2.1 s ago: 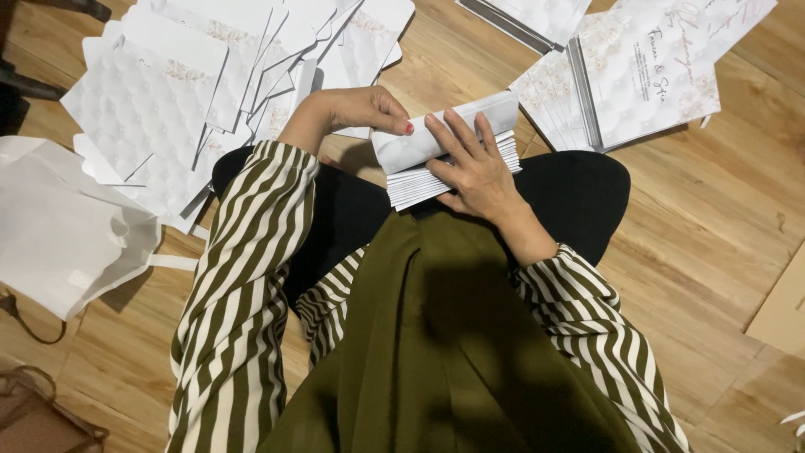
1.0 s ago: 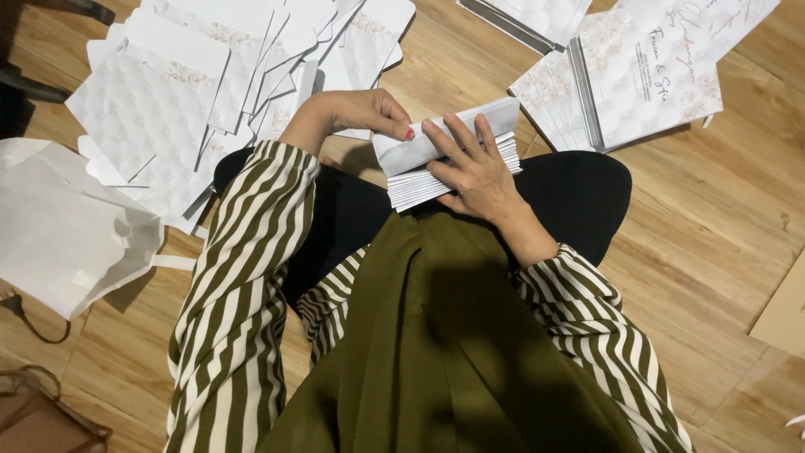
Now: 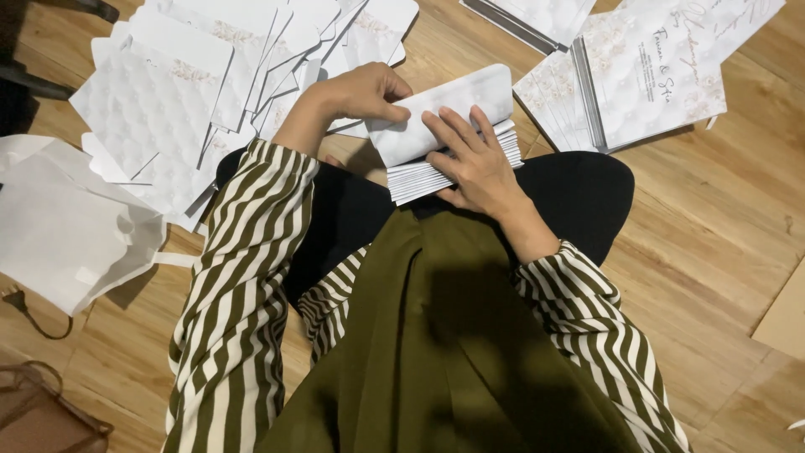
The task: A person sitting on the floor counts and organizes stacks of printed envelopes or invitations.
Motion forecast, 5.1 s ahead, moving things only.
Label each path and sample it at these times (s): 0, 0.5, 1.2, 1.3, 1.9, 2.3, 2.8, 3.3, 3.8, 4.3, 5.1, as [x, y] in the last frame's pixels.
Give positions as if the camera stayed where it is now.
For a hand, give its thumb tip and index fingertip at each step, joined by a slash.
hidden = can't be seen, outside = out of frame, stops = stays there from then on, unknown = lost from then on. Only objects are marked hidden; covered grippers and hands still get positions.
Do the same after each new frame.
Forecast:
left hand: [397, 121]/[404, 121] [387, 93]/[396, 82] [396, 109]/[398, 109] [400, 120]/[403, 119] [401, 125]/[409, 125] [400, 119]/[407, 120] [400, 118]/[400, 128] [399, 116]/[377, 130] [394, 107]/[370, 120] [381, 82]/[358, 102] [390, 115]/[399, 117]
right hand: [440, 193]/[435, 161] [445, 198]/[439, 166] [424, 185]/[434, 156] [421, 186]/[431, 154] [429, 188]/[434, 160] [431, 188]/[432, 159] [434, 195]/[434, 162] [429, 194]/[435, 163] [426, 204]/[434, 173] [427, 199]/[434, 167] [418, 193]/[429, 155]

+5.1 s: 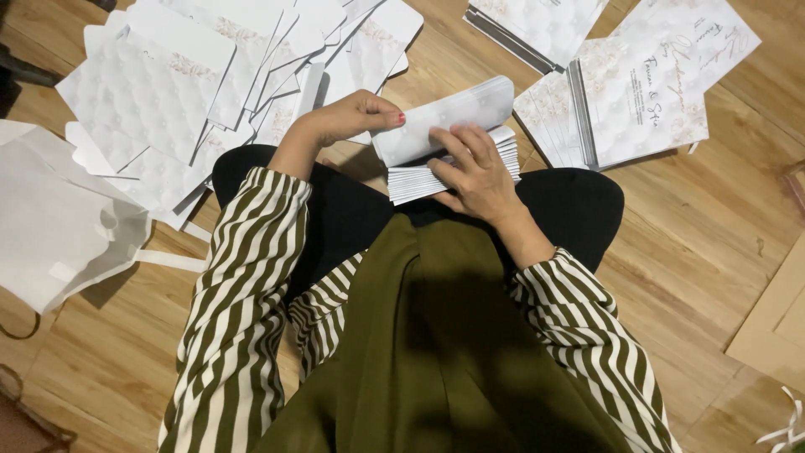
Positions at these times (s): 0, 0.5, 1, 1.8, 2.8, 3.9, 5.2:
left hand: [395, 120]/[403, 122] [394, 104]/[395, 119] [388, 92]/[386, 111] [397, 127]/[404, 133] [384, 88]/[384, 99] [394, 121]/[392, 131] [368, 72]/[371, 68]
right hand: [422, 197]/[433, 160] [428, 201]/[434, 169] [431, 191]/[427, 148] [416, 195]/[434, 156] [430, 188]/[437, 156] [423, 193]/[441, 167] [424, 192]/[427, 144]

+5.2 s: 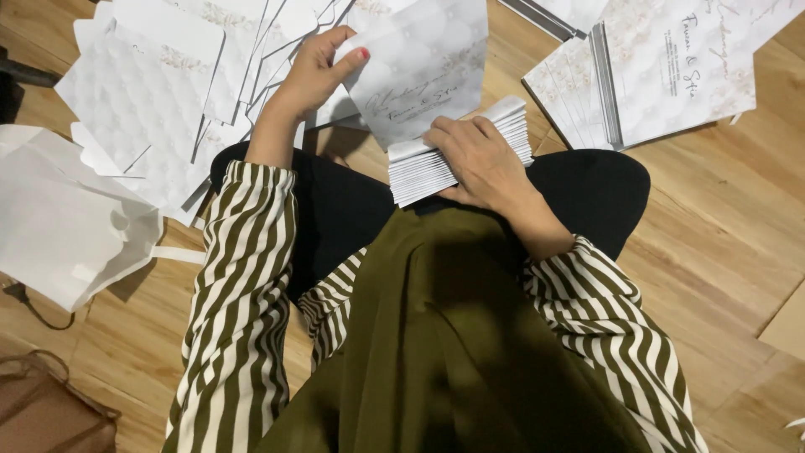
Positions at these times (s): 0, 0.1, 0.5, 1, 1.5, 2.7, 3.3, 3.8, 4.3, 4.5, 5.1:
stack of white printed envelopes: [448, 126] [449, 123] [449, 132] [451, 139] [448, 138] [441, 135] [435, 153] [434, 146] [433, 145] [433, 156] [438, 157]
left hand: [365, 55]/[367, 50] [369, 61]/[376, 52] [385, 111]/[393, 115] [391, 126]/[405, 127] [384, 120]/[386, 122] [359, 83]/[368, 70] [393, 115]/[404, 115] [388, 87]/[395, 92] [387, 95]/[391, 99] [393, 132]/[403, 132] [400, 140]/[413, 142]
right hand: [428, 185]/[430, 134] [442, 182]/[436, 135] [422, 192]/[439, 139] [422, 196]/[439, 148] [434, 195]/[436, 152] [434, 175]/[434, 150] [400, 201]/[415, 164] [425, 204]/[422, 173] [419, 188]/[415, 157] [403, 197]/[414, 162] [417, 199]/[414, 164]

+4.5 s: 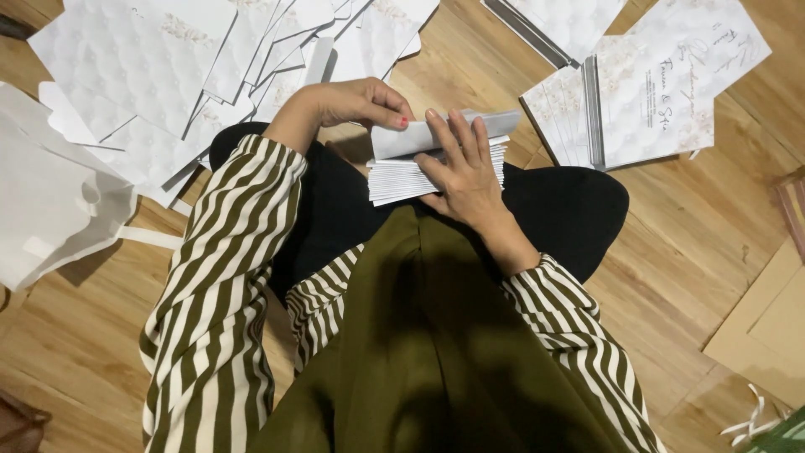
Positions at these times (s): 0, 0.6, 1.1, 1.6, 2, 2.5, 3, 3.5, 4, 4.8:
stack of white printed envelopes: [439, 156] [440, 159] [439, 160] [438, 156] [438, 157] [437, 151] [435, 141] [435, 136] [436, 134] [435, 146]
left hand: [402, 129]/[410, 130] [406, 138]/[416, 142] [419, 130]/[433, 126] [412, 133]/[437, 119] [413, 135]/[438, 117] [405, 121]/[431, 107] [394, 68]/[406, 63] [395, 72]/[402, 73] [399, 86]/[397, 95] [399, 106]/[414, 114]
right hand: [407, 193]/[419, 161] [415, 199]/[418, 163] [408, 189]/[415, 158] [408, 194]/[413, 156] [406, 196]/[413, 156] [404, 196]/[413, 160] [403, 196]/[420, 158] [411, 193]/[416, 141] [407, 187]/[420, 155] [399, 191]/[414, 152]

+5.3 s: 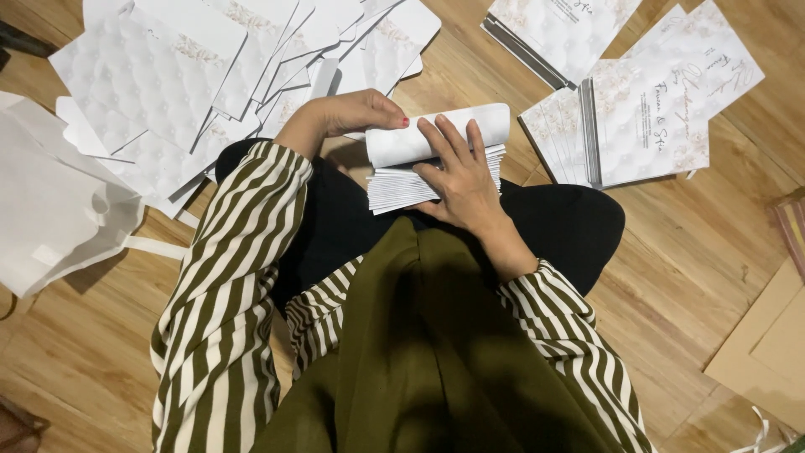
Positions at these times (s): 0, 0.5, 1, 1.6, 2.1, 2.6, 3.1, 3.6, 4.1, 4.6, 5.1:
left hand: [401, 122]/[409, 123] [396, 129]/[394, 133] [407, 107]/[394, 123] [394, 90]/[390, 98] [522, 123]/[522, 67] [561, 144]/[571, 93] [586, 191]/[607, 156] [364, 142]/[376, 139] [371, 122]/[385, 143] [395, 130]/[405, 135] [397, 137]/[409, 143]
right hand: [406, 200]/[416, 168] [410, 205]/[422, 171] [404, 200]/[425, 164] [419, 187]/[429, 153] [414, 194]/[412, 161] [419, 206]/[413, 163] [419, 197]/[419, 154] [417, 210]/[418, 166] [415, 208]/[418, 172] stops

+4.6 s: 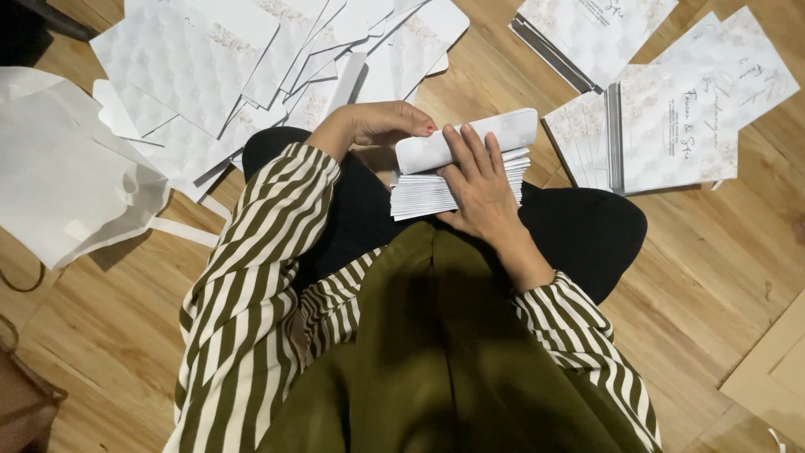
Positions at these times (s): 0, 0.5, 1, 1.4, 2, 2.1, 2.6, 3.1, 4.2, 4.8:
stack of white printed envelopes: [462, 165] [462, 167] [461, 159] [461, 151] [461, 157] [461, 159] [460, 162] [461, 161] [455, 153] [455, 147]
left hand: [423, 127]/[433, 133] [425, 135]/[436, 141] [424, 117]/[428, 124] [411, 77]/[415, 83] [436, 127]/[436, 132] [437, 126]/[435, 135] [431, 130]/[437, 133] [434, 131]/[438, 132] [394, 79]/[399, 64] [401, 95]/[407, 81]
right hand: [434, 211]/[442, 171] [437, 209]/[443, 173] [440, 211]/[446, 174] [435, 212]/[444, 173] [424, 205]/[440, 170] [422, 204]/[439, 171] [431, 206]/[439, 170] [430, 204]/[439, 172] [437, 212]/[440, 168] [440, 206]/[439, 148]

